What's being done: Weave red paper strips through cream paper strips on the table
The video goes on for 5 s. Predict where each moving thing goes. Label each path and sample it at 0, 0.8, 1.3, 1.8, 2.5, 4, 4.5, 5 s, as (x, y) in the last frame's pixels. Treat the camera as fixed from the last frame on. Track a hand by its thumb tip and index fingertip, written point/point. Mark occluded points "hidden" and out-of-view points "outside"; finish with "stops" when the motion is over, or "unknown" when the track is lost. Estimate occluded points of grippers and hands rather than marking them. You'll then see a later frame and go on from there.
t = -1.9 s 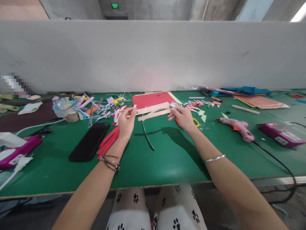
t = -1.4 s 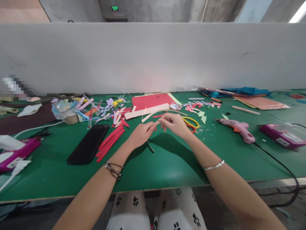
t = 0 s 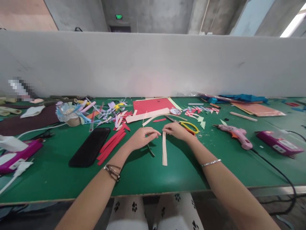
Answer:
cream paper strip: (164, 149) (157, 148) stops
cream paper strip: (156, 116) (154, 117) (167, 123) (155, 131) (157, 129) (160, 129) (162, 127) (163, 129)
cream paper strip: (150, 149) (142, 128) (143, 132) stops
left hand: (158, 135)/(160, 140) (161, 154)/(162, 141) (144, 122)/(145, 123) (159, 125)/(162, 134) (162, 133)/(162, 138) (160, 134)/(165, 140) (160, 135)/(160, 142) (161, 134)/(164, 143)
right hand: (163, 130)/(165, 136) (164, 117)/(160, 114) (163, 110)/(159, 111) (161, 116)/(158, 119) (163, 117)/(164, 115) (163, 118)/(167, 121) (166, 116)/(168, 121) (169, 116)/(170, 121)

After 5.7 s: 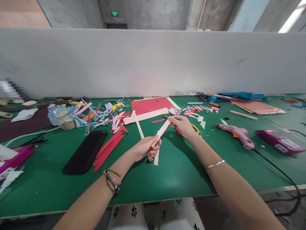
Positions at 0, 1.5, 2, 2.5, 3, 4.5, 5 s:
cream paper strip: (161, 132) (162, 131) (163, 131) (165, 127) (156, 141) (161, 149) (162, 150)
cream paper strip: (142, 134) (142, 134) (142, 134) (142, 134) (142, 134) (143, 137) (150, 129)
left hand: (158, 136)/(159, 145) (159, 139)/(161, 146) (158, 140)/(158, 146) (158, 138)/(160, 146) (158, 133)/(162, 140) (142, 134)/(140, 130) (147, 130)/(149, 130)
right hand: (167, 118)/(169, 122) (167, 118)/(168, 122) (168, 118)/(169, 122) (171, 114)/(173, 119) (162, 121)/(164, 126) (162, 130)/(160, 130) (148, 135)/(147, 125)

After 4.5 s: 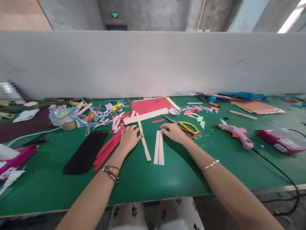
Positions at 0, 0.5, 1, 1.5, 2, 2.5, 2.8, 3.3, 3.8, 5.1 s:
cream paper strip: (143, 137) (150, 129) (154, 132) (154, 136) (159, 125) (154, 132) (154, 130) (154, 129) (153, 128) (152, 124)
left hand: (142, 134)/(140, 130) (147, 130)/(149, 130) (155, 132)/(154, 131) (158, 132)/(156, 142) (151, 132)/(152, 137) (154, 133)/(152, 137) (153, 132)/(154, 133) (152, 130)/(153, 133) (150, 128)/(151, 130) (141, 122)/(143, 126)
right hand: (162, 130)/(159, 130) (148, 135)/(147, 125) (154, 125)/(153, 128) (157, 122)/(157, 125) (170, 115)/(168, 117) (155, 131)/(154, 133) (156, 129)/(156, 134) (155, 129)/(156, 133) (155, 130)/(156, 135) (160, 128)/(161, 132)

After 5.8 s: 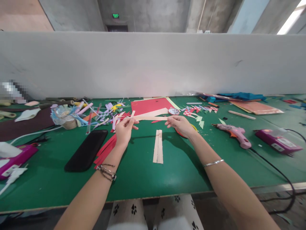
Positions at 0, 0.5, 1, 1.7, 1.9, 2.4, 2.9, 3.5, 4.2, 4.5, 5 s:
cream paper strip: (156, 146) (156, 146) (156, 146) (156, 146) (156, 146) (156, 146) (156, 146) (156, 146) (156, 146) (156, 148) (149, 142)
cream paper strip: (160, 147) (160, 147) (160, 147) (160, 147) (160, 147) (160, 147) (160, 147) (160, 147) (160, 147) (160, 150) (154, 138)
cream paper strip: (151, 118) (152, 118) (152, 118) (152, 118) (147, 127) (148, 139) (151, 135) (153, 132) (148, 142) (146, 144) (145, 142)
left hand: (133, 118)/(136, 121) (134, 119)/(137, 120) (135, 120)/(138, 122) (134, 120)/(135, 123) (127, 118)/(132, 117) (154, 134)/(153, 143) (152, 132)/(152, 140) (152, 134)/(151, 143) (150, 139)/(147, 143) (146, 139)/(146, 135) (129, 135)/(127, 132)
right hand: (166, 119)/(167, 121) (167, 117)/(170, 121) (168, 117)/(171, 120) (168, 117)/(171, 121) (164, 122)/(167, 126) (157, 129)/(160, 133) (159, 125)/(166, 132) (164, 121)/(170, 129) (158, 127)/(157, 128) (153, 138)/(155, 133) (142, 146)/(142, 137)

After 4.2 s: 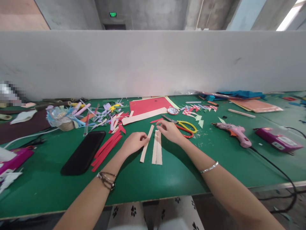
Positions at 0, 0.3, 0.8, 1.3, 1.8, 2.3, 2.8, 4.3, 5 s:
cream paper strip: (155, 148) (154, 149) (147, 143) (144, 130) (139, 128) (139, 128) (139, 128) (147, 130) (140, 123)
cream paper strip: (159, 148) (159, 151) (153, 139) (148, 128) (142, 129) stops
cream paper strip: (147, 143) (144, 145) (142, 143) (139, 133) (131, 133) stops
red paper strip: (107, 153) (107, 153) (102, 155) (97, 157) (115, 155) (113, 156) (132, 171) (125, 163) (126, 159)
left hand: (149, 139)/(146, 144) (145, 140)/(145, 135) (127, 136)/(125, 133) (116, 140)/(114, 142) (132, 133)/(130, 133) (133, 140)/(135, 131) (137, 146)/(148, 136) (133, 161)/(129, 166) (131, 154)/(131, 158)
right hand: (157, 128)/(156, 128) (152, 139)/(154, 134) (141, 147)/(141, 138) (143, 128)/(139, 123) (131, 147)/(131, 129) (134, 145)/(137, 144) (142, 146)/(142, 152) (147, 128)/(147, 131) (147, 137)/(140, 139)

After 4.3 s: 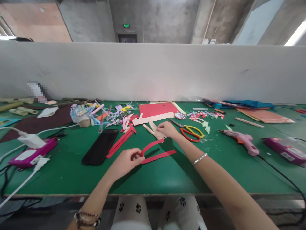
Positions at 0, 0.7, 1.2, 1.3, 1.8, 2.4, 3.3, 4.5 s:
cream paper strip: (156, 132) (155, 123) (142, 144) (145, 143) (146, 158) (146, 167) (146, 147) (143, 148)
red paper strip: (146, 153) (147, 148) (148, 148) (150, 150) (156, 151) (157, 150) (164, 155) (153, 163)
left hand: (145, 157)/(141, 162) (144, 150)/(142, 155) (143, 149)/(144, 152) (144, 150)/(146, 154) (147, 156)/(148, 159) (143, 155)/(148, 162) (146, 165)/(147, 150) (147, 175)/(151, 160)
right hand: (156, 129)/(156, 133) (159, 136)/(152, 138) (151, 146)/(147, 147) (150, 144)/(146, 145) (150, 138)/(142, 137) (156, 180)/(145, 166) (146, 155)/(147, 159) (155, 161)/(154, 164)

